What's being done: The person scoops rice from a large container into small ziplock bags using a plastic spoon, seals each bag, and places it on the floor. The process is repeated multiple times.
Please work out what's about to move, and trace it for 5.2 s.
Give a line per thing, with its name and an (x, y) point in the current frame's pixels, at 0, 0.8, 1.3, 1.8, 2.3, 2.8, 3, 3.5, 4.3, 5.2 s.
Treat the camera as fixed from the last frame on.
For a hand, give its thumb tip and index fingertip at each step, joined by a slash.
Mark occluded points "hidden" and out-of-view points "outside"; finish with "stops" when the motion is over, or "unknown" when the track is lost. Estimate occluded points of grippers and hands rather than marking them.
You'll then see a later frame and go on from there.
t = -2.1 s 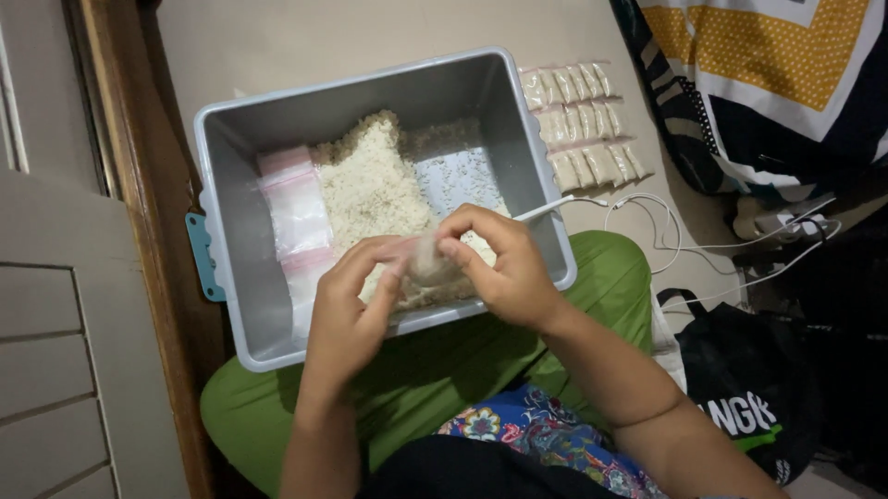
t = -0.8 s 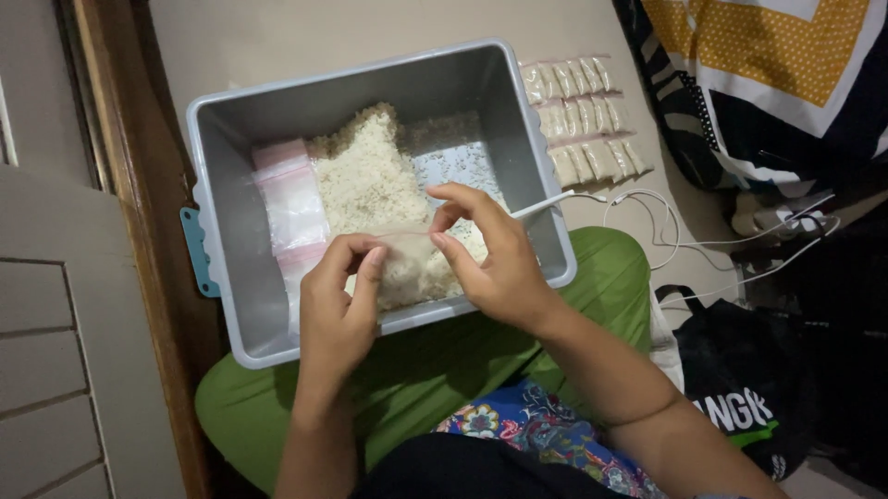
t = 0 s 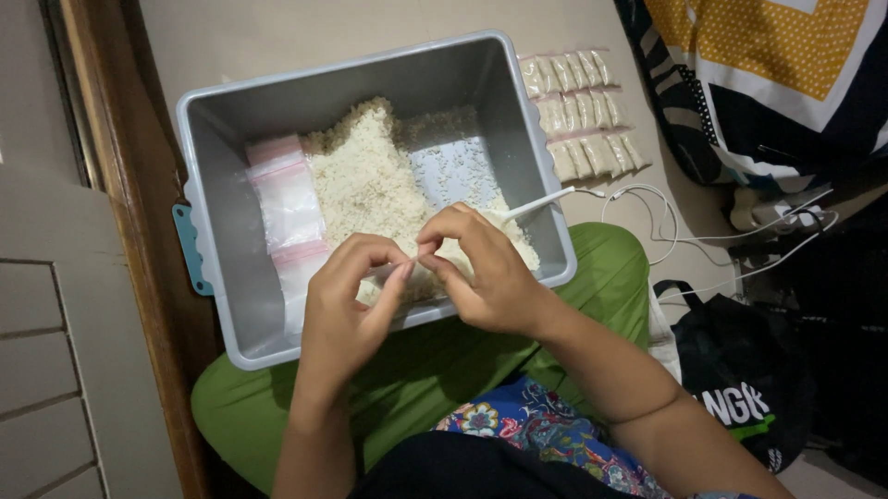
small clear ziplock bag: (415, 274) (422, 261) (411, 258) (415, 239) (403, 221) (416, 245) (411, 245) (423, 256) (436, 273) (392, 229)
left hand: (410, 265)/(407, 265) (402, 260)/(397, 262) (379, 262)/(375, 267) (430, 291)/(406, 260) (422, 278)/(402, 279) (436, 284)/(415, 280) (425, 274)/(419, 264) (424, 266)/(432, 261) (421, 265)/(430, 266) (422, 285)/(394, 227)
right hand: (421, 256)/(417, 240) (445, 230)/(457, 239) (435, 259)/(437, 211) (429, 278)/(434, 203) (437, 275)/(442, 210) (434, 272)/(444, 196) (435, 272)/(442, 197) (432, 262)/(443, 192) (441, 251)/(455, 191) (429, 270)/(428, 268)

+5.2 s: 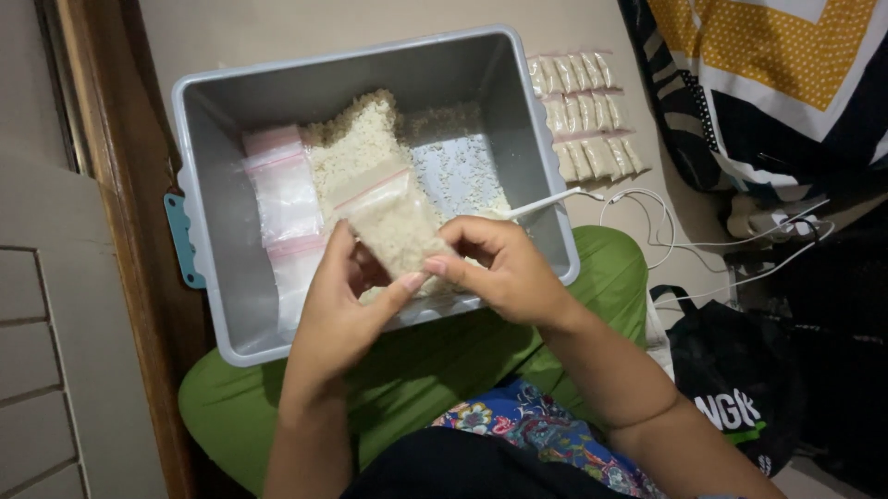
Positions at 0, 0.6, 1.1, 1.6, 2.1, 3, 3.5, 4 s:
small clear ziplock bag: (393, 222) (396, 231) (404, 242) (410, 247) (421, 258) (435, 277) (435, 273) (462, 261)
left hand: (422, 281)/(394, 220) (415, 287)/(388, 227) (419, 273)/(409, 264) (422, 274)/(415, 269) (419, 271)/(416, 270) (416, 264)/(425, 260) (411, 258)/(422, 256) (394, 236)/(388, 232)
right hand: (429, 265)/(428, 263) (430, 272)/(444, 278) (431, 264)/(438, 271) (430, 263)/(438, 272) (437, 259)/(442, 273) (426, 256)/(415, 256) (434, 251)/(423, 244) (465, 228)/(452, 214)

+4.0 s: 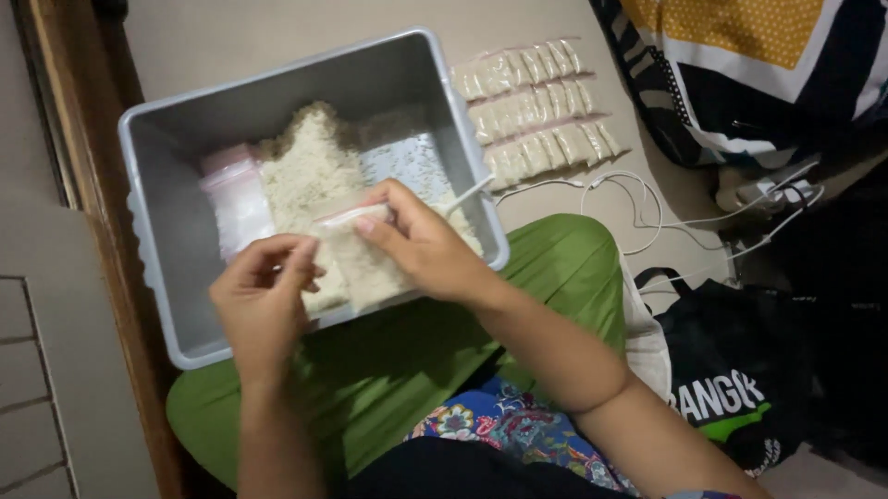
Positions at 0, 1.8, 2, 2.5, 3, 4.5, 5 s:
small clear ziplock bag: (364, 255) (598, 130) stops
small clear ziplock bag: hidden hidden hidden hidden hidden (320, 249) (342, 214)
right hand: (362, 223)/(354, 211) (592, 133)/(592, 122) (594, 135)/(595, 123) (587, 127)/(583, 111) (451, 190)/(443, 167) (380, 211)/(370, 176) (398, 209)/(392, 215)

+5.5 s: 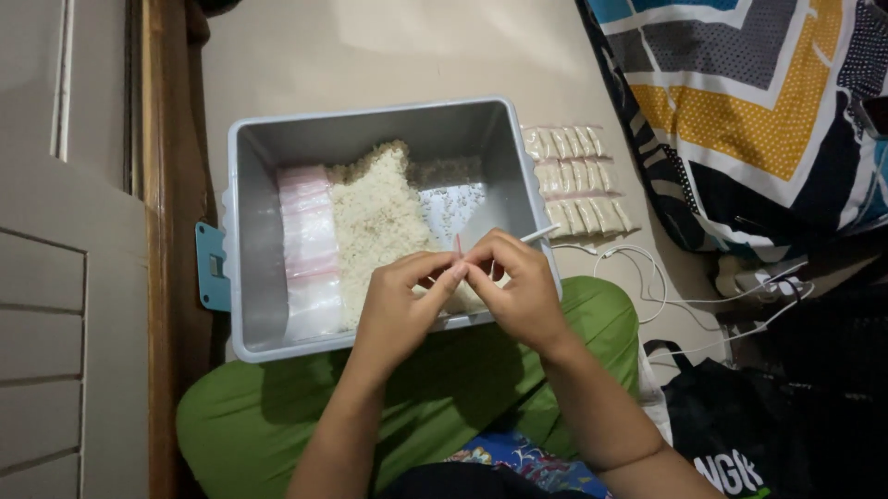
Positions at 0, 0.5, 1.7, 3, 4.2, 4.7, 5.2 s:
small clear ziplock bag: (458, 259) (449, 264) (429, 274) (405, 245) (412, 261) (414, 252) (409, 252)
white plastic spoon: (529, 238) (529, 238) (529, 238) (515, 244) (462, 254) (512, 216) (521, 263)
left hand: (465, 271)/(469, 262) (441, 266)/(446, 277) (438, 295)/(443, 239) (442, 270)/(398, 204) (443, 283)/(419, 212) (432, 269)/(411, 209) (423, 265)/(402, 204)
right hand: (457, 265)/(460, 268) (460, 262)/(467, 273) (447, 282)/(451, 261) (512, 236)/(511, 243) (515, 248)/(494, 252) (594, 222)/(570, 221) (538, 252)/(527, 262)

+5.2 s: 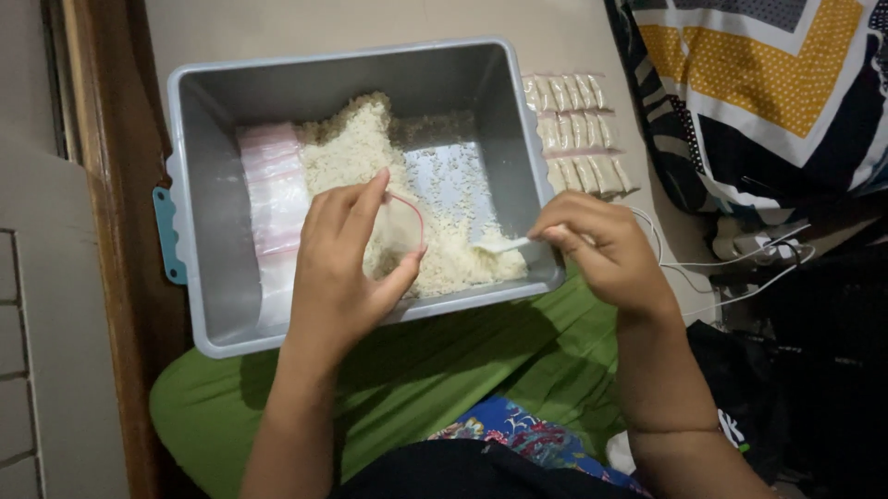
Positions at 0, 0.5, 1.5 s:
white plastic spoon: (524, 241) (534, 217) (516, 193)
left hand: (413, 244)/(386, 175) (421, 249)/(399, 190) (423, 253)/(407, 193)
right hand: (545, 229)/(531, 240) (578, 172)/(559, 190) (594, 209)/(569, 210)

